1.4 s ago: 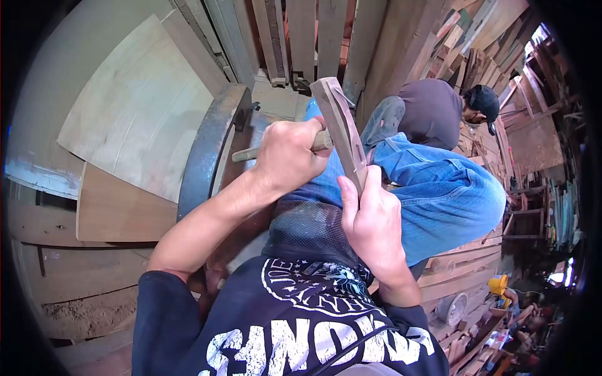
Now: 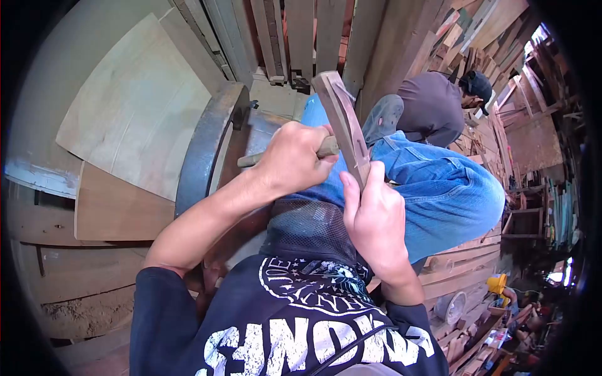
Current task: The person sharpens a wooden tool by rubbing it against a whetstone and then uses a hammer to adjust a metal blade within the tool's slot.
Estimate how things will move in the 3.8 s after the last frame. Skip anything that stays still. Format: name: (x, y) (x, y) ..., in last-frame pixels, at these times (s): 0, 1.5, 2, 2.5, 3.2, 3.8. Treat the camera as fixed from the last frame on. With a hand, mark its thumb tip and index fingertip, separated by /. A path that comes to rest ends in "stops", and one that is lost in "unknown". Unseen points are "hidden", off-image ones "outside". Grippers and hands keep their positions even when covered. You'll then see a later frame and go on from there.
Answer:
wooden hand plane with metal blade: (345, 129) (347, 134) (349, 140) (339, 145) (342, 149) (340, 151)
tapered wooden stick handle: (324, 147) (315, 137) (308, 138) (310, 142) stops
left hand: (331, 153)/(332, 135) (331, 142)/(321, 133) (333, 142)/(314, 147) (327, 151)/(332, 140) (325, 145)/(324, 133) (318, 147)/(318, 135)
right hand: (339, 178)/(363, 179) (343, 183)/(355, 173) (345, 188)/(357, 179) (339, 193)/(351, 183) stops

